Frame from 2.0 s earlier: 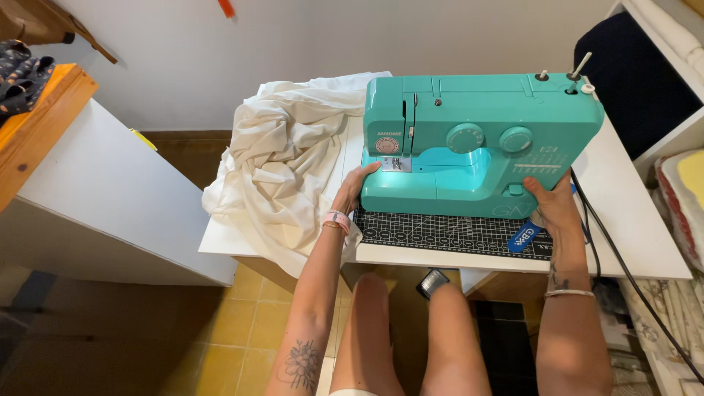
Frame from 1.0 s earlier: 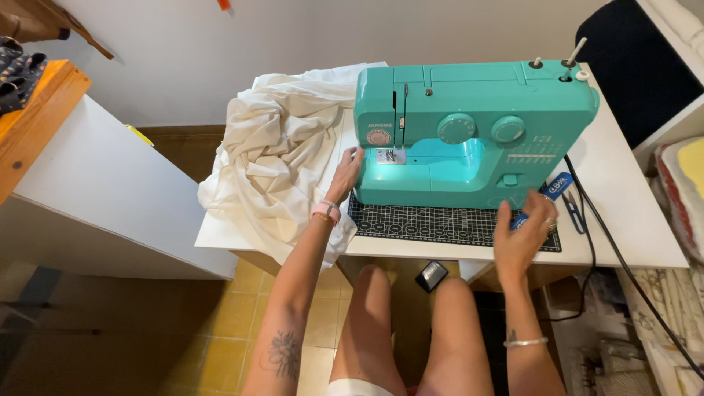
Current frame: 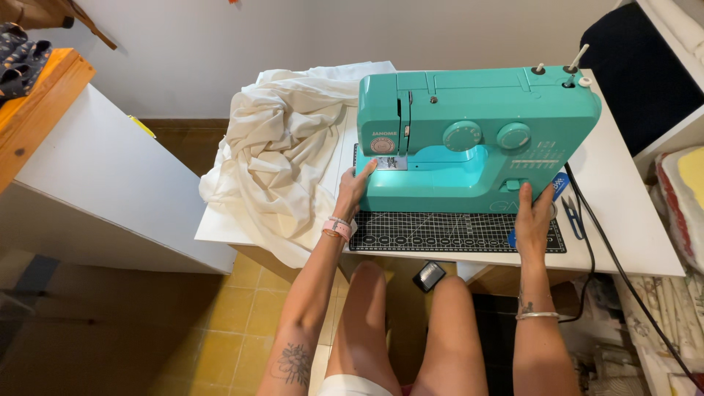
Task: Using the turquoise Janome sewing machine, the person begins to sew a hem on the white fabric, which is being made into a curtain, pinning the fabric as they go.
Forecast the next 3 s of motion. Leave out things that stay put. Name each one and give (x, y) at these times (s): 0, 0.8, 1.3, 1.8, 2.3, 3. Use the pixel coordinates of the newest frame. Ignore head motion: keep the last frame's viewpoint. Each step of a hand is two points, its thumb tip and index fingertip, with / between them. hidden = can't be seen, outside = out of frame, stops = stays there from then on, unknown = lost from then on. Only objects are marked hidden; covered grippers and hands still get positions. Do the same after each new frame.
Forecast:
turquoise Janome sewing machine: (471, 142) (479, 144) (482, 135) (489, 128) (466, 131) (466, 131)
left hand: (377, 158)/(368, 168) (374, 163)/(365, 166) (378, 151)/(368, 153) (376, 149)/(364, 153) (291, 200)/(302, 193) (337, 221)/(340, 196)
right hand: (527, 181)/(546, 168) (541, 164)/(544, 153) (543, 176)/(550, 162) (419, 223)/(451, 212) (385, 232)/(385, 212) (327, 271)/(328, 267)

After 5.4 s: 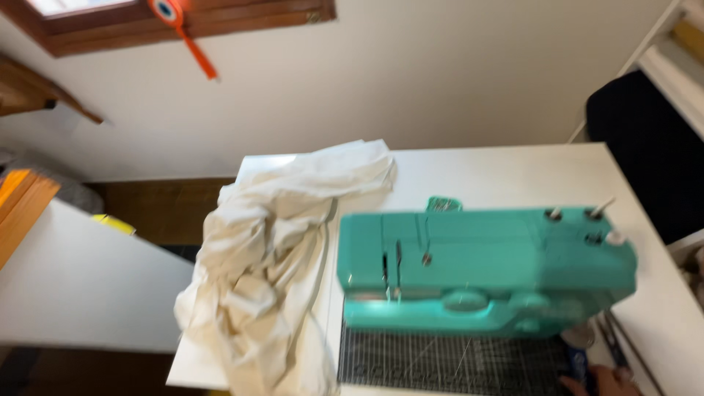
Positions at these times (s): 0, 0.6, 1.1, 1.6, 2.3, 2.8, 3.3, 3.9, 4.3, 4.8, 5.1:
white curtain fabric: (269, 270) (317, 162) (330, 196) (322, 196) (311, 193) (301, 188) (322, 208) (346, 227) (353, 231) (339, 213) (340, 222)
blue wristband with round metal pin holder: (576, 339) (578, 247) stops
left hand: (356, 391)/(353, 392) (312, 150)/(278, 122) (349, 213)/(337, 201) (318, 128)/(300, 99) (234, 136)/(239, 131) (150, 126)/(149, 127) (265, 356)/(256, 353) (383, 207)/(380, 199) (367, 206)/(361, 204) (290, 142)/(282, 139) (268, 154)/(270, 152)
right hand: (570, 370)/(593, 363) (447, 223)/(437, 213) (409, 239)/(412, 211) (331, 120)/(332, 107) (318, 116)/(324, 115) (337, 55)/(345, 61) (317, 96)/(304, 101) (450, 346)/(432, 351) (499, 281)/(487, 268) (369, 258)/(363, 259) (517, 333)/(512, 341)

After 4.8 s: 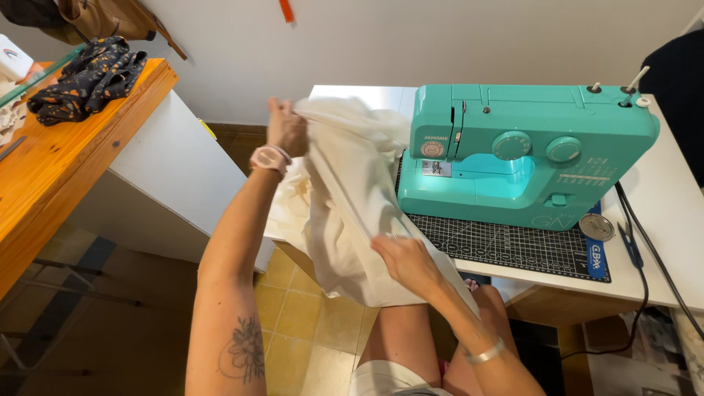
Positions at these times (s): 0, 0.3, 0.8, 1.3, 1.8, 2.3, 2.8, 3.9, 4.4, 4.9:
white curtain fabric: (350, 209) (351, 218) (347, 216) (348, 216) (348, 216) (349, 216) (363, 214) (359, 211) stops
left hand: (302, 141)/(294, 138) (281, 153)/(282, 152) (367, 176)/(371, 164) (402, 167)/(416, 169) (409, 184)/(421, 191) (392, 156)/(402, 163) (457, 169)/(453, 183) (435, 187)/(419, 212) (433, 187)/(443, 189) (456, 194)/(465, 175)
right hand: (383, 248)/(376, 250) (531, 322)/(527, 330) (389, 220)/(401, 181) (403, 213)/(428, 176) (426, 210)/(417, 203) (443, 233)/(435, 217) (496, 257)/(506, 218) (465, 196)/(468, 195) (459, 198)/(462, 198) (459, 200)/(462, 195)

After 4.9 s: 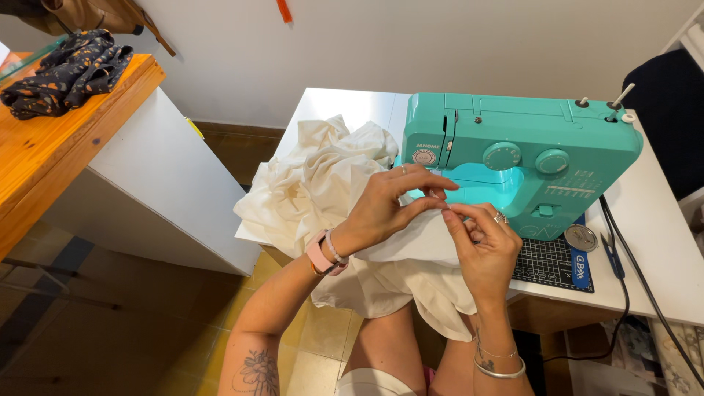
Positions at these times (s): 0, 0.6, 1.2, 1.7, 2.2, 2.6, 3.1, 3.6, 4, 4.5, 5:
left hand: (446, 205)/(455, 186) (448, 213)/(452, 196) (425, 203)/(421, 212) (429, 194)/(434, 199) (441, 215)/(411, 235) (438, 196)/(427, 204) (432, 193)/(443, 207) (428, 209)/(434, 210) (421, 216)/(420, 214) (415, 209)/(410, 207) (418, 185)/(414, 186)
right hand: (449, 210)/(452, 205) (458, 201)/(454, 194) (460, 204)/(460, 207) (432, 211)/(430, 214) (530, 204)/(530, 209) (481, 202)/(479, 208) (428, 210)/(427, 210) (454, 202)/(465, 179) (459, 209)/(456, 212) (454, 216)/(454, 220) (441, 181)/(448, 193)

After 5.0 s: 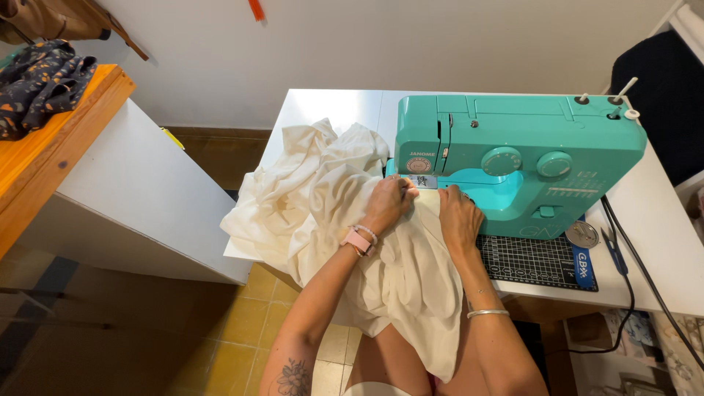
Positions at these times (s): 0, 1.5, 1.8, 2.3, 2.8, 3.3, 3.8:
white curtain fabric: (343, 231) (343, 221) stops
left hand: (416, 193)/(412, 193) (414, 189)/(409, 187) (417, 187)/(409, 189) (416, 182)/(407, 187) (428, 203)/(428, 185) (431, 201)/(428, 182) (434, 205)/(428, 182)
right hand: (440, 188)/(448, 200) (421, 196)/(423, 185) (421, 196)/(427, 186) (423, 200)/(431, 185) (426, 197)/(432, 180) (446, 173)/(448, 174) (449, 171)/(453, 177)

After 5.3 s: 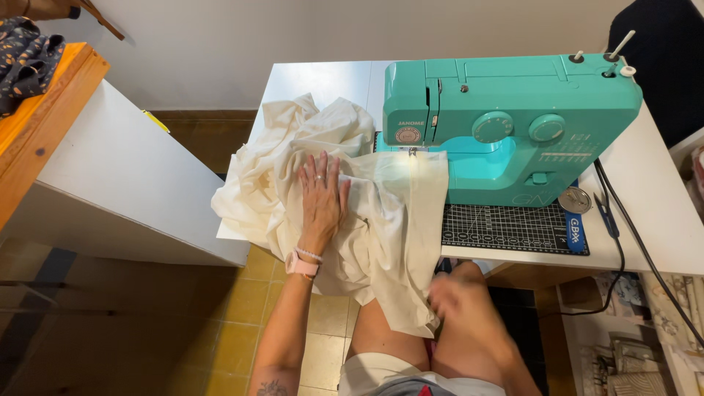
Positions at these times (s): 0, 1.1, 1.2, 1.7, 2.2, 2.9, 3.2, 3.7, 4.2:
left hand: (351, 181)/(337, 158) (419, 223)/(409, 237) (425, 232)/(418, 239) (425, 281)/(433, 289) (416, 232)/(410, 211) (414, 194)/(401, 186) (410, 194)/(414, 178) (452, 193)/(449, 162) (445, 192)/(437, 162)
right hand: (451, 288)/(449, 279) (423, 298)/(417, 296) (425, 304)/(420, 291) (448, 285)/(452, 274) (417, 233)/(422, 234) (452, 196)/(435, 205) (438, 202)/(435, 207) (425, 217)/(428, 208) (425, 221)/(426, 211)

